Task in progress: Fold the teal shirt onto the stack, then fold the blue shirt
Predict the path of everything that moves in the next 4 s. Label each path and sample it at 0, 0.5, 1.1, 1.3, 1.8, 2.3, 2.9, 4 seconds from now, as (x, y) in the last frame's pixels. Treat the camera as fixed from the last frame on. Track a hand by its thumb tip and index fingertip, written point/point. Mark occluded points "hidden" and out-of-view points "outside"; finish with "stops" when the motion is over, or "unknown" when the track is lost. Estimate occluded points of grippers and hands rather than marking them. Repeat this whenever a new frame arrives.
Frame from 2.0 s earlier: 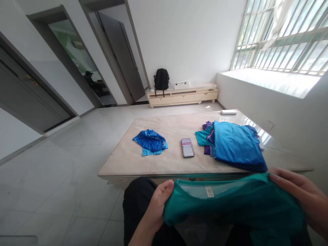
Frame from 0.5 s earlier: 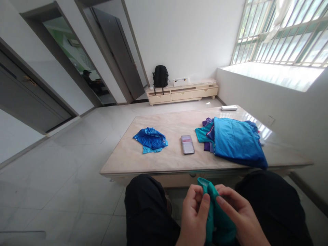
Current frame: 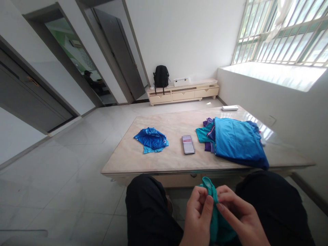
teal shirt: (215, 215) (212, 208) (212, 212) (212, 208) (214, 201) (215, 204) (215, 213) (231, 215)
left hand: (212, 196)/(211, 204) (217, 205)/(214, 209) (205, 206)/(204, 208) (195, 193)/(198, 195) (197, 184)/(200, 181) (204, 188)/(210, 186) (210, 198)/(215, 197) (195, 214)/(196, 209)
right hand: (218, 207)/(215, 208) (224, 203)/(215, 197) (213, 215)/(214, 213) (217, 200)/(211, 199) (222, 198)/(214, 190) (219, 194)/(212, 186) (212, 201)/(211, 201) (251, 205)/(248, 198)

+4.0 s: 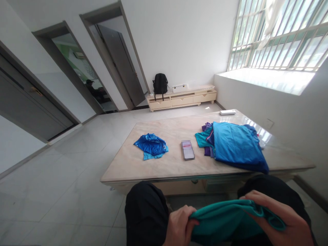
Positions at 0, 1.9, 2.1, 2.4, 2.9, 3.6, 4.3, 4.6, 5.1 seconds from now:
teal shirt: (231, 220) (240, 138) (257, 37) (281, 16) (239, 159) (242, 163) (229, 139) stops
blue shirt with white print: (151, 146) (151, 146) (151, 146) (151, 146) (151, 146) (151, 146) (151, 146) (151, 146) (158, 134)
left hand: (195, 221)/(197, 215) (199, 96)/(199, 98) outside/(211, 4) (216, 28)/(215, 32) (204, 169)/(207, 172) (198, 169)/(199, 171) (183, 159)/(185, 160) (168, 153)/(169, 153) (165, 152)/(162, 147)
right hand: (249, 209)/(246, 202) (280, 63)/(291, 67) outside outside (291, 192)/(285, 185) (300, 194)/(291, 183) (235, 141)/(232, 141) (217, 150)/(214, 150) (195, 188)/(191, 191)

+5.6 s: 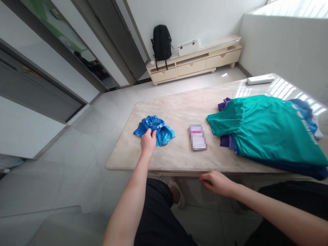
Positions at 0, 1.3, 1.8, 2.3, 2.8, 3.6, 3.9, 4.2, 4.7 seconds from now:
blue shirt with white print: (155, 130) (191, 191) (199, 201) (198, 190) (183, 191) hidden hidden hidden hidden
left hand: (155, 131)/(155, 135) (200, 198)/(190, 186) (194, 177)/(191, 173) (170, 145)/(172, 143) (157, 139)/(153, 138) (180, 175)/(195, 173) (174, 163)/(185, 161) (174, 168)/(182, 171) (166, 183)/(172, 185)
right hand: (206, 183)/(200, 184) (212, 211)/(215, 207) (217, 213)/(205, 205) (220, 201)/(219, 201) (214, 164)/(211, 161) (287, 168)/(264, 157) (323, 180)/(283, 160) outside/(290, 160) outside/(316, 174)

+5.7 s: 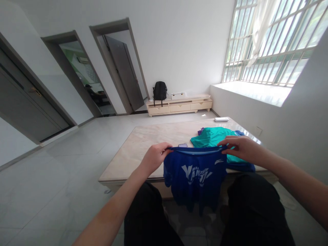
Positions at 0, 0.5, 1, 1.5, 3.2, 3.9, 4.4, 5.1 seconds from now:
blue shirt with white print: (196, 176) (194, 171) (194, 172) (201, 172) (202, 181) (206, 190) (208, 189) (213, 206)
left hand: (172, 150)/(175, 151) (169, 145)/(170, 147) (172, 144)/(174, 146) (164, 143)/(166, 143) (178, 152)/(190, 158) (179, 160)/(190, 162) (176, 161)/(187, 162) (159, 171)/(172, 185)
right hand: (222, 151)/(218, 148) (222, 144)/(222, 145) (224, 137)/(223, 137) (225, 136)/(225, 135) unknown

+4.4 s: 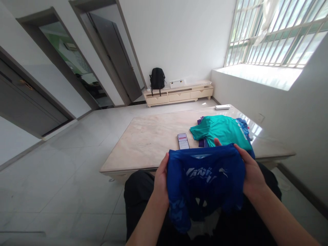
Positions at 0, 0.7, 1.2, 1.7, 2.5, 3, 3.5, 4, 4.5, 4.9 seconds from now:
blue shirt with white print: (205, 181) (209, 202) (201, 178) (202, 177) (208, 188) (199, 195) (198, 194) (198, 193) (204, 185) (204, 175)
left hand: (171, 153)/(183, 154) (150, 166)/(166, 179) (165, 148)/(178, 147) unknown
right hand: (229, 147)/(222, 146) (250, 149)/(246, 166) unknown

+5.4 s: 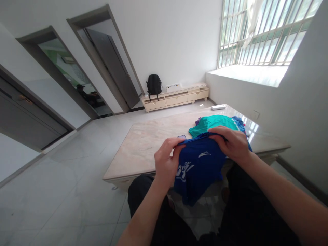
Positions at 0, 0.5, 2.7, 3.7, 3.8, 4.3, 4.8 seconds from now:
blue shirt with white print: (199, 166) (205, 172) hidden (192, 180) (195, 179) (199, 169) (216, 159)
left hand: (183, 146)/(186, 141) (194, 147)/(195, 142) unknown
right hand: (210, 136)/(207, 132) (213, 126)/(210, 123) (227, 157)/(220, 164) (214, 166)/(212, 154) (215, 167)/(214, 153) (219, 156)/(219, 143) (246, 150)/(242, 146)

